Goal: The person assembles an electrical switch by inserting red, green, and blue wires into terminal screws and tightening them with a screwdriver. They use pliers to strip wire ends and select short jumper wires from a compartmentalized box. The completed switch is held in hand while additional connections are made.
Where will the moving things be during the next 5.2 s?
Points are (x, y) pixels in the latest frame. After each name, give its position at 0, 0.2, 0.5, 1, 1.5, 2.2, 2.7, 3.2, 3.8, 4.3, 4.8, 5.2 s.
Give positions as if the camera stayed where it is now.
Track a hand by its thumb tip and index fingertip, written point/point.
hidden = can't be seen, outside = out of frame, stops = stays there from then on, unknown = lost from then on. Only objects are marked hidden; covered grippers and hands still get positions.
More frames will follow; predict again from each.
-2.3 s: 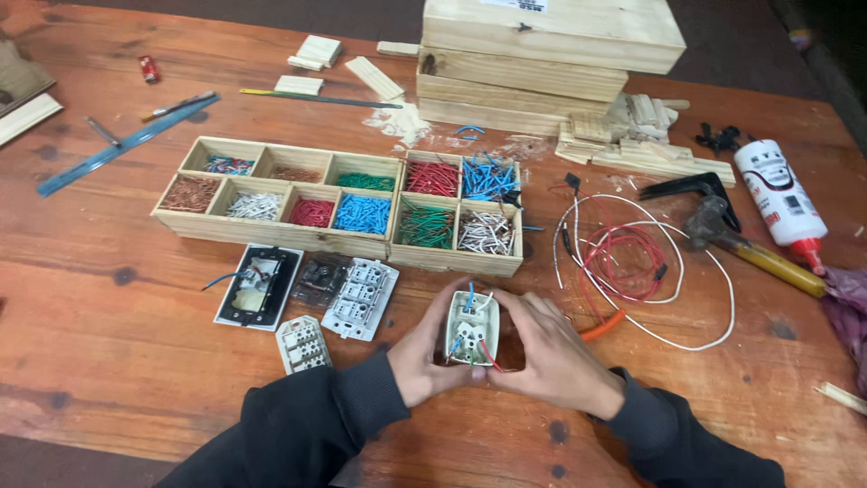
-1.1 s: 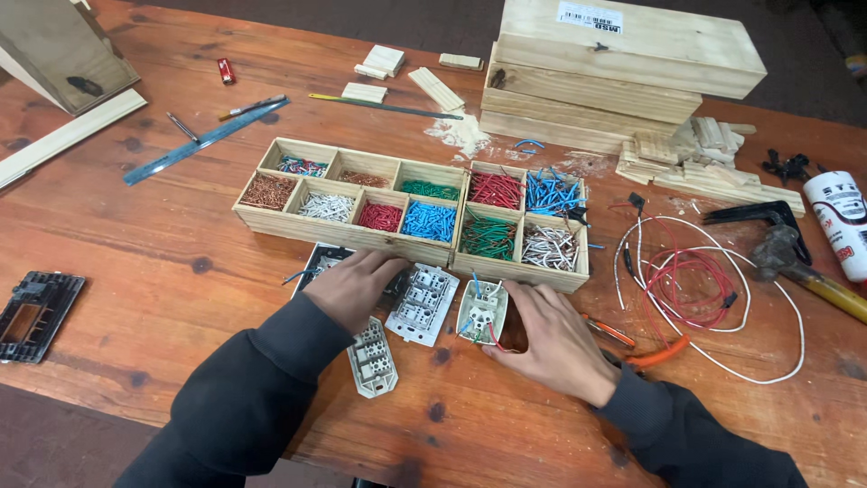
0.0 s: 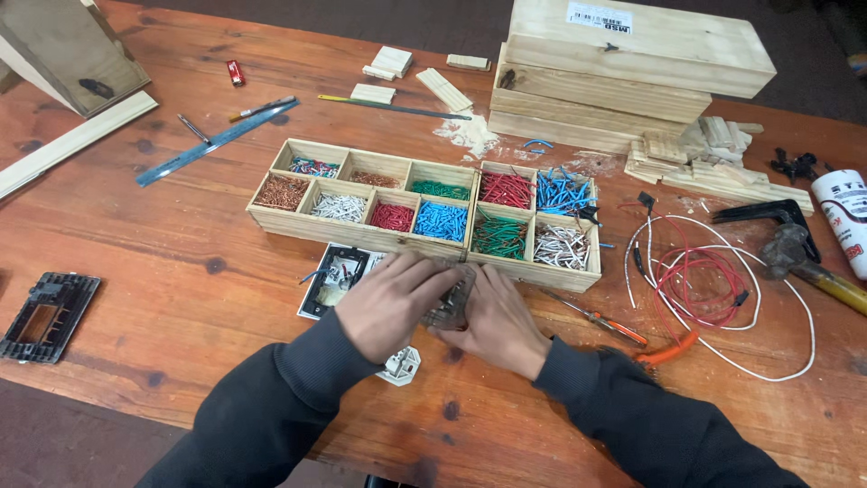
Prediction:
white socket with colored wires: (455, 303) (446, 300) (431, 295) stops
black switch with translucent plate: (451, 301) (462, 306) (523, 350) (554, 369) (571, 370) (581, 365) (578, 365) (576, 367) (577, 368) (569, 365) (563, 357) (566, 357)
left hand: (441, 298)/(458, 278) (454, 306)/(472, 284) (506, 357)/(532, 322) (536, 377)/(553, 337) (559, 376)/(574, 350) (563, 376)/(570, 334) (562, 377)/(564, 342) (564, 378)/(563, 355) (572, 380)/(569, 358) (559, 375)/(561, 350) (550, 364)/(552, 339) (555, 362)/(553, 335)
right hand: (436, 330)/(451, 281) (448, 352)/(472, 282) (515, 392)/(525, 313) (554, 401)/(558, 338) (564, 405)/(577, 333) (582, 382)/(579, 349) (578, 384)/(578, 350) (577, 385)/(574, 355) (575, 385)/(576, 359) (576, 386)/(572, 356) (576, 379)/(573, 347) (581, 379)/(579, 348)

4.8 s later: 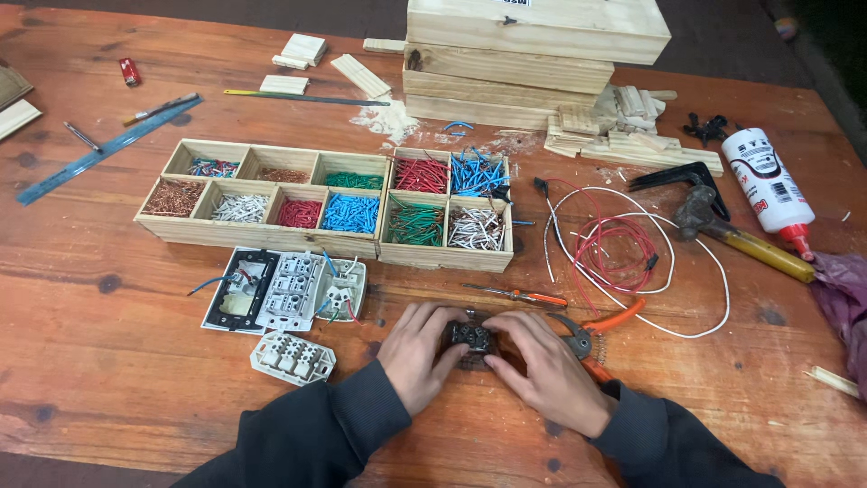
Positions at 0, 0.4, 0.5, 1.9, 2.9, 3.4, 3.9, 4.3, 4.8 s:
black switch with translucent plate: (471, 339) (473, 338) (474, 339) (460, 327) (460, 327) (460, 328) (456, 324) (474, 333) (474, 333)
short red jumper wire: hidden hidden hidden hidden hidden hidden hidden (460, 300) (481, 337)
left hand: (465, 346)/(466, 321) (467, 344)/(465, 318) (466, 341)/(464, 316) (460, 348)/(457, 317) (458, 347)/(456, 316) (458, 349)/(456, 316) (454, 333)/(453, 308) (455, 325)/(459, 313) (475, 338)/(464, 344)
right hand: (488, 359)/(485, 327) (492, 359)/(490, 327) (496, 355)/(493, 323) (421, 189)/(423, 183) (429, 160)/(428, 163) (433, 170)/(432, 169) (438, 169)/(436, 168) (470, 297)/(467, 289) (487, 338)/(495, 328)

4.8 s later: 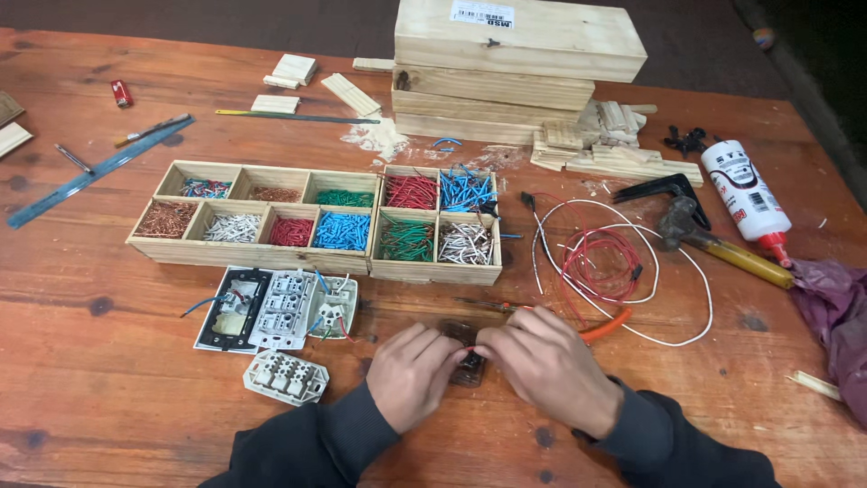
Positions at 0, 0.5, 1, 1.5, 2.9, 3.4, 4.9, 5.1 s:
short red jumper wire: (470, 350) (472, 370) (474, 352) (468, 373) (469, 361) (464, 361) (465, 364) (464, 357)
left hand: (465, 351)/(454, 357) (460, 366)/(456, 371) (474, 361)/(483, 337) (476, 361)/(469, 380) (463, 358)/(454, 364) (473, 361)/(459, 364) (468, 364)/(470, 358) (469, 359)/(466, 354)
right hand: (476, 351)/(483, 341) (478, 364)/(483, 379) (478, 363)/(467, 372) (489, 362)/(471, 351) (486, 368)/(478, 361) (483, 363)/(480, 352) (484, 366)/(487, 375) (483, 361)/(479, 369)

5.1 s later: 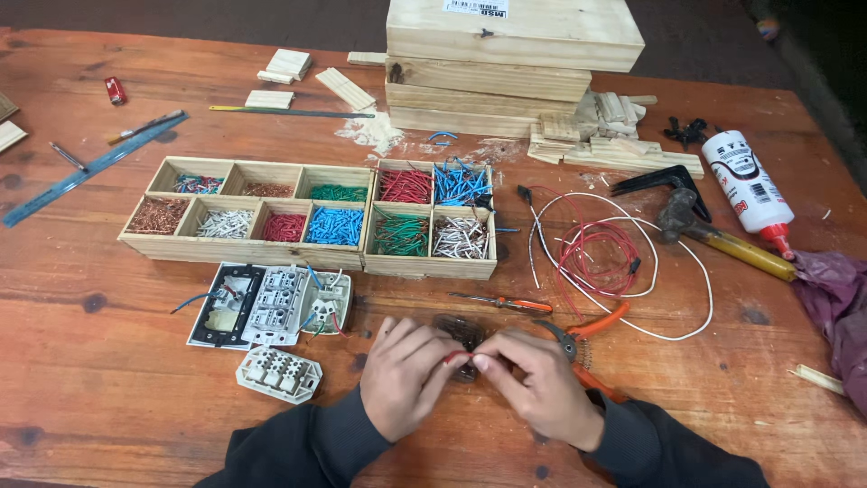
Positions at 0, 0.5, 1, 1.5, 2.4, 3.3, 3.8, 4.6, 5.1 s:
short red jumper wire: (459, 355) (479, 354) (485, 340) stops
left hand: (464, 358)/(462, 352) (468, 359)/(462, 355) (463, 360)/(453, 308) (463, 374)/(463, 337) (468, 367)/(470, 327) stops
right hand: (479, 360)/(475, 367) (463, 376)/(469, 354) (495, 339)/(491, 334) (489, 345)/(488, 343) (487, 348)/(485, 341) (491, 347)/(492, 340) stops

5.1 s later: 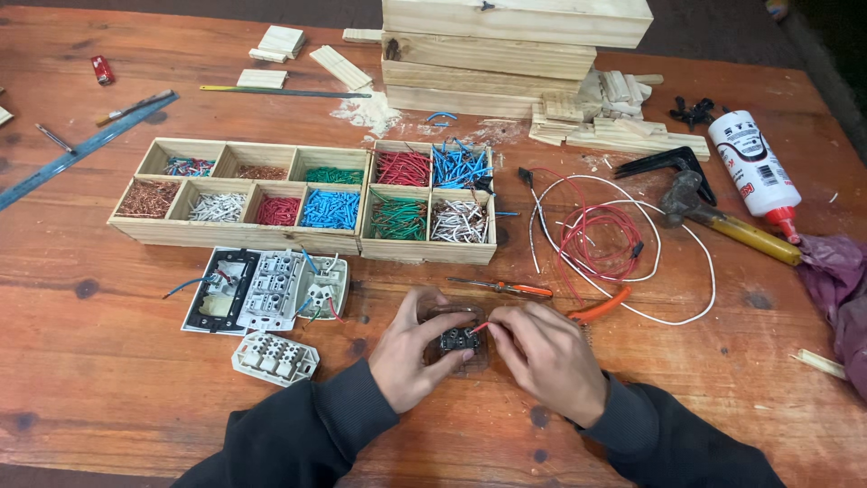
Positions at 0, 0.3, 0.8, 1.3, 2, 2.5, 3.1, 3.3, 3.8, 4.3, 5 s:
black switch with translucent plate: (459, 339) (458, 340) (460, 341) (459, 340) (457, 339) (455, 340) (454, 340) (452, 338) (446, 332) (457, 333) (444, 328)
short red jumper wire: (481, 327) (476, 330) (488, 332) (491, 335) (492, 342) (478, 338) hidden hidden hidden (480, 320) hidden
right hand: (492, 327)/(495, 321) (482, 338)/(481, 331) (485, 335)/(485, 331) (487, 337)/(488, 334) (485, 340)/(490, 343) (481, 343)/(484, 343) (477, 338)/(480, 338) (478, 340)/(483, 339) (470, 333)/(474, 337) (481, 329)/(479, 314) (473, 330)/(480, 338)

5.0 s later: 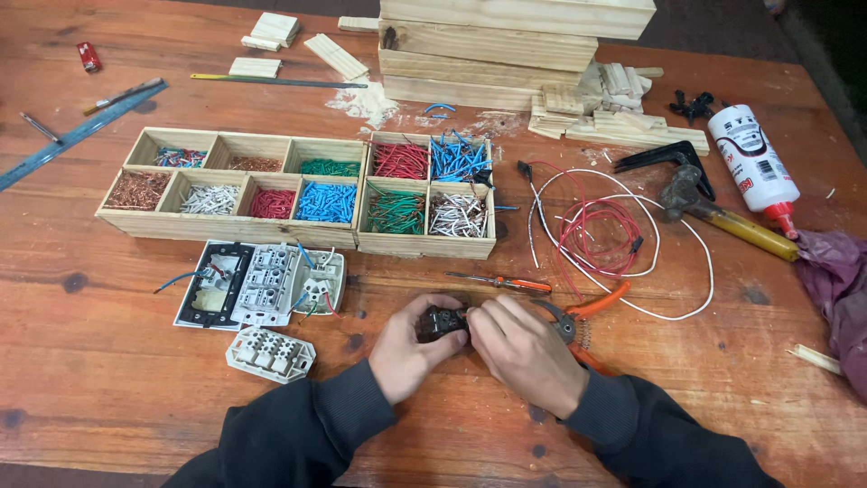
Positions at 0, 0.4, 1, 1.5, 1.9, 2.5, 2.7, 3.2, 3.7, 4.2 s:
short red jumper wire: hidden hidden (459, 333) (453, 340) (438, 345) stops
orange-handled screwdriver: (500, 282) (500, 282) (500, 282) (500, 282) (512, 275) (527, 315) (526, 318) (527, 318) (527, 322) (526, 315)
left hand: (466, 337)/(459, 310) (460, 325)/(458, 313) (471, 341)/(458, 318) (465, 361)/(451, 321) (446, 363)/(448, 323) (447, 367)/(448, 322) (450, 371)/(450, 323) (451, 375)/(448, 325) (453, 374)/(448, 325) (454, 366)/(449, 322)
right hand: (473, 325)/(480, 333) (461, 329)/(477, 340) (460, 337)/(464, 327) (518, 327)/(521, 302) (516, 285)/(521, 269) (544, 328)/(534, 304) (544, 329)/(534, 304) (543, 330)/(533, 304) (541, 332)/(532, 307) (562, 325)/(557, 297)

